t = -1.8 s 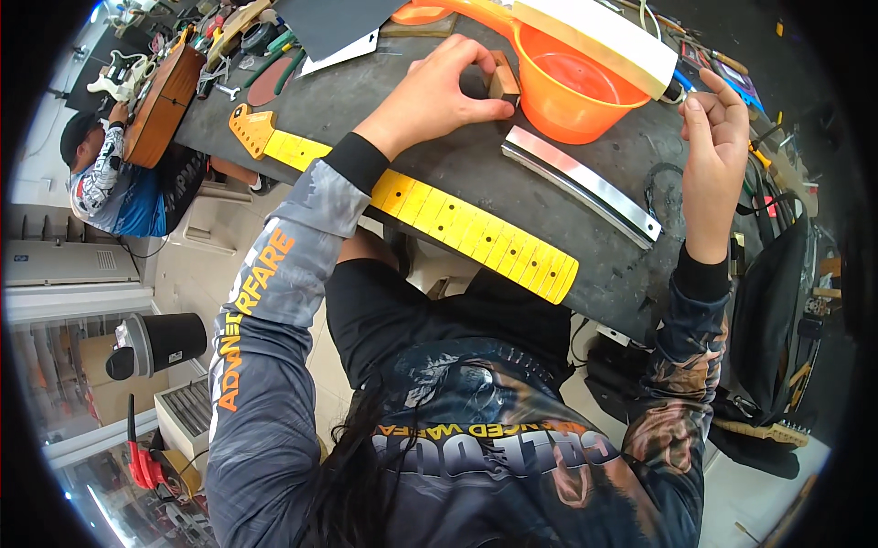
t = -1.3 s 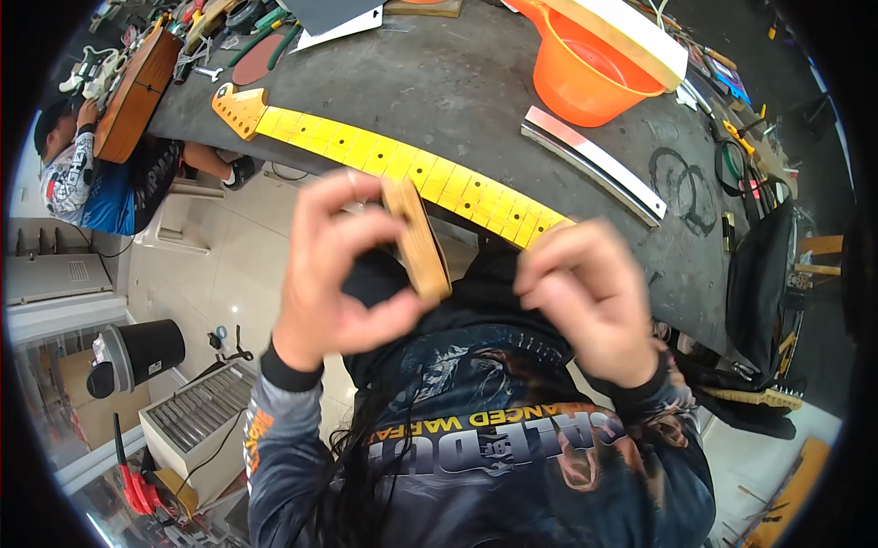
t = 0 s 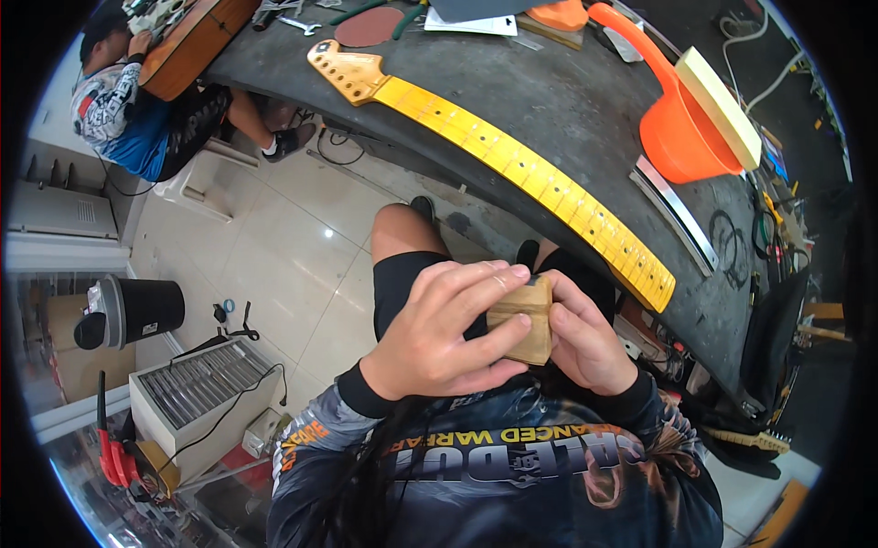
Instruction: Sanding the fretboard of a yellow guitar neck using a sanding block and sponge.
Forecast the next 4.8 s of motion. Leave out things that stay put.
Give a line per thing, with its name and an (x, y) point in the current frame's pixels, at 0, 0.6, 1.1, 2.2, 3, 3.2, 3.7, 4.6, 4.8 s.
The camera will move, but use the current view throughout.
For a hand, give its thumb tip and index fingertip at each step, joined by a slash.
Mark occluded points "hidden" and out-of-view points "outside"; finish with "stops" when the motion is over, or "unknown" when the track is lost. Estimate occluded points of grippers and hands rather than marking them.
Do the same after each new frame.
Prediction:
wooden sanding block with black sandpaper: (523, 321) (509, 281) (533, 279) (495, 144) (603, 210) (572, 183) (648, 256) (555, 168) (657, 262)
yellow guitar neck: (514, 162) (514, 162) (514, 162) (525, 196) (498, 162) (490, 153) (516, 179) (558, 206) (541, 186)
left hand: (512, 359)/(524, 322) (504, 328)/(519, 280) (523, 328)/(543, 281) (499, 165)/(490, 125) (602, 234)/(601, 190) (583, 211)/(579, 169) (646, 268)/(647, 227) (590, 204)/(580, 174) (645, 264)/(644, 227)
right hand: (553, 306)/(520, 291) (533, 279)/(509, 258) (542, 288)/(538, 241) (640, 318)/(673, 279) (616, 298)/(654, 257) (615, 297)/(665, 243) (614, 297)/(681, 237) (620, 291)/(700, 245) (620, 290)/(701, 243)

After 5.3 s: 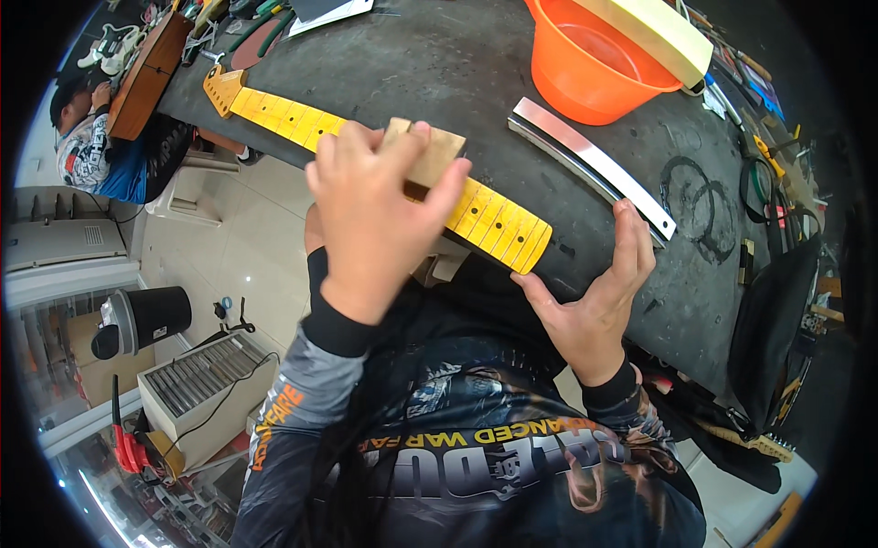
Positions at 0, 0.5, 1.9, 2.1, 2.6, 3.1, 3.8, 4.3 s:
wooden sanding block with black sandpaper: (425, 153) (558, 226) (541, 237) (383, 136) (381, 177) (378, 250) (396, 296) (377, 277)
yellow guitar neck: (384, 159) (380, 164) (370, 161) (406, 176) (308, 144) stops
left hand: (476, 181)/(450, 141) (563, 247)/(547, 196) (532, 250)/(526, 193) (410, 154)/(391, 114) (293, 154)/(386, 131) (296, 214)/(380, 192) (325, 262)/(408, 258) (320, 275)/(385, 244)
right hand: (529, 273)/(620, 206) (525, 270)/(621, 206) (527, 269)/(619, 205) (528, 271)/(617, 205) (438, 278)/(466, 222) (412, 308)/(384, 264) (434, 335)/(423, 281) (405, 312)/(390, 235)

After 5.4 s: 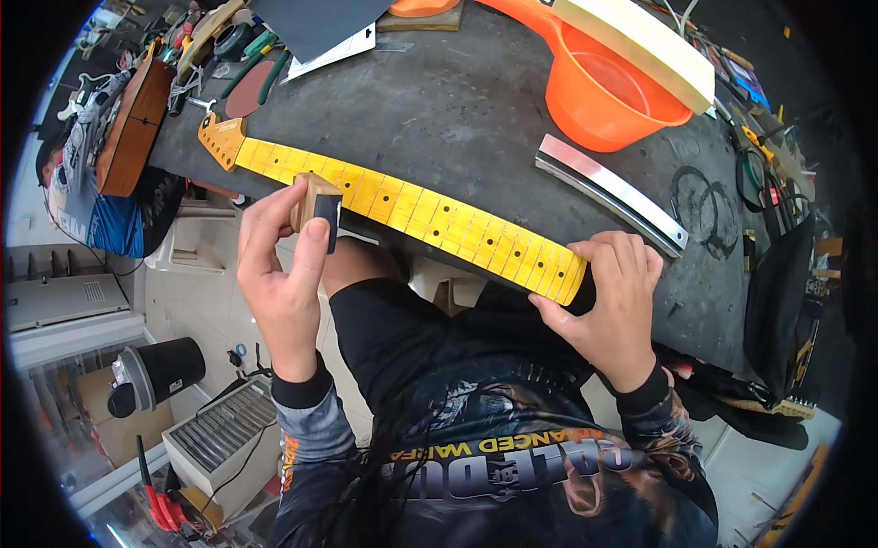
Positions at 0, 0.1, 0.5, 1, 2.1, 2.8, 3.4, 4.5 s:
wooden sanding block with black sandpaper: (317, 210) (327, 204) (424, 212) (515, 249) (411, 191) (482, 212) (433, 193) (510, 223)
yellow guitar neck: (399, 204) (391, 207) (352, 186) (387, 204) (351, 184) (376, 201) (353, 191) (381, 201)
left hand: (326, 224)/(306, 187) (335, 216)/(312, 180) (437, 229)/(421, 187) (505, 269)/(500, 226) (445, 224)/(428, 177) (481, 243)/(468, 199) (460, 227)/(446, 182) (506, 257)/(504, 210)
right hand: (541, 300)/(574, 253) (524, 296)/(557, 251) (507, 293)/(537, 228) (512, 287)/(554, 196) (511, 288)/(564, 194) (512, 282)/(580, 188) (512, 283)/(596, 186) (516, 279)/(590, 193)

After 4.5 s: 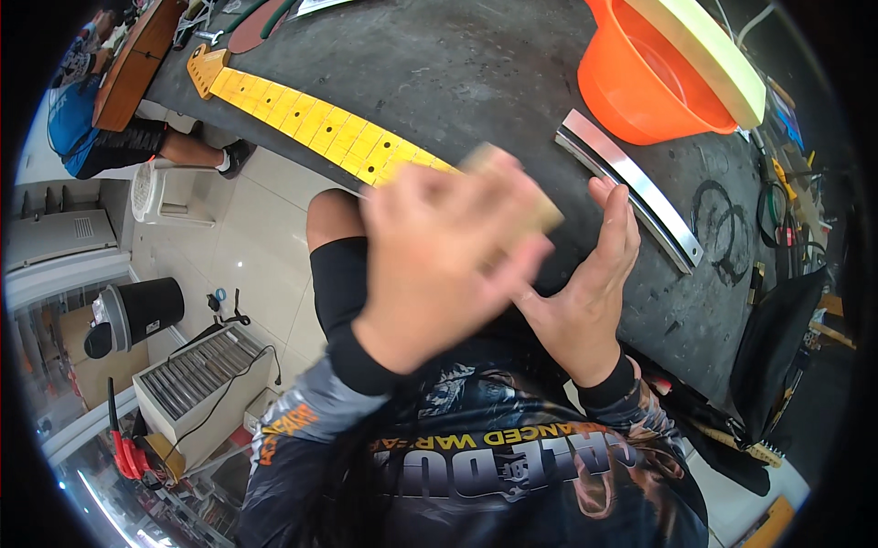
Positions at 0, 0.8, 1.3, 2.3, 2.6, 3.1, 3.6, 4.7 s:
wooden sanding block with black sandpaper: (514, 199) (532, 219) (423, 141) (380, 158) (383, 166) (515, 257) (351, 139) (504, 221)
yellow guitar neck: (365, 149) (368, 156) (335, 126) (345, 122) (371, 124) (384, 131) (412, 146) (455, 151)
left hand: (503, 236)/(510, 183) (522, 255)/(529, 199) (467, 191)/(462, 140) (467, 238)/(462, 189) (427, 210)/(420, 169) (519, 281)/(522, 243) (408, 182)/(398, 145) (502, 244)/(493, 201)
right hand: (510, 262)/(612, 182) (508, 264)/(620, 180) (509, 268)/(623, 182) (511, 269)/(634, 177) (509, 260)/(634, 168) (518, 247)/(637, 166) (509, 251)/(615, 161) (592, 307)/(633, 267)

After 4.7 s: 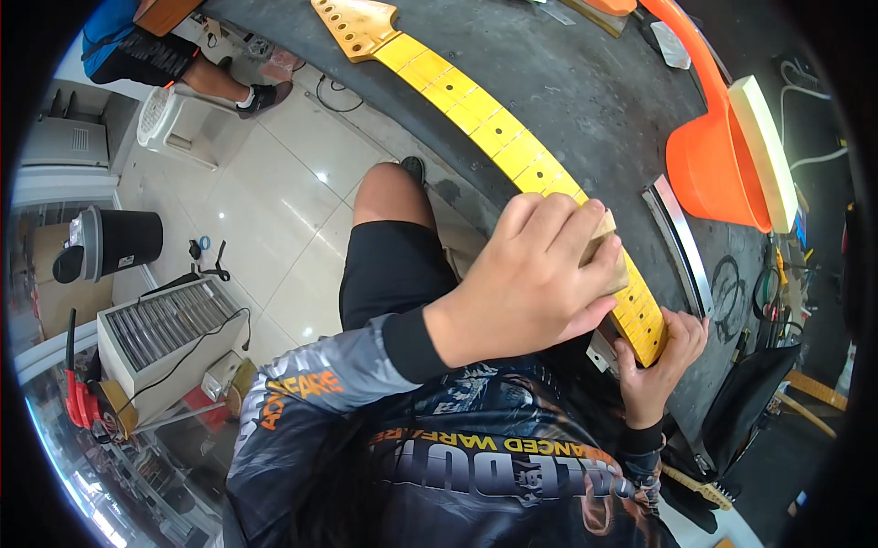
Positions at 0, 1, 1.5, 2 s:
wooden sanding block with black sandpaper: (602, 252) (466, 100) (590, 238) (432, 91)
yellow guitar neck: (532, 167) (567, 179) (554, 144) (565, 170)
left hand: (591, 270)/(601, 233) (519, 166)/(510, 147) (580, 247)/(581, 216) (487, 140)/(482, 121)

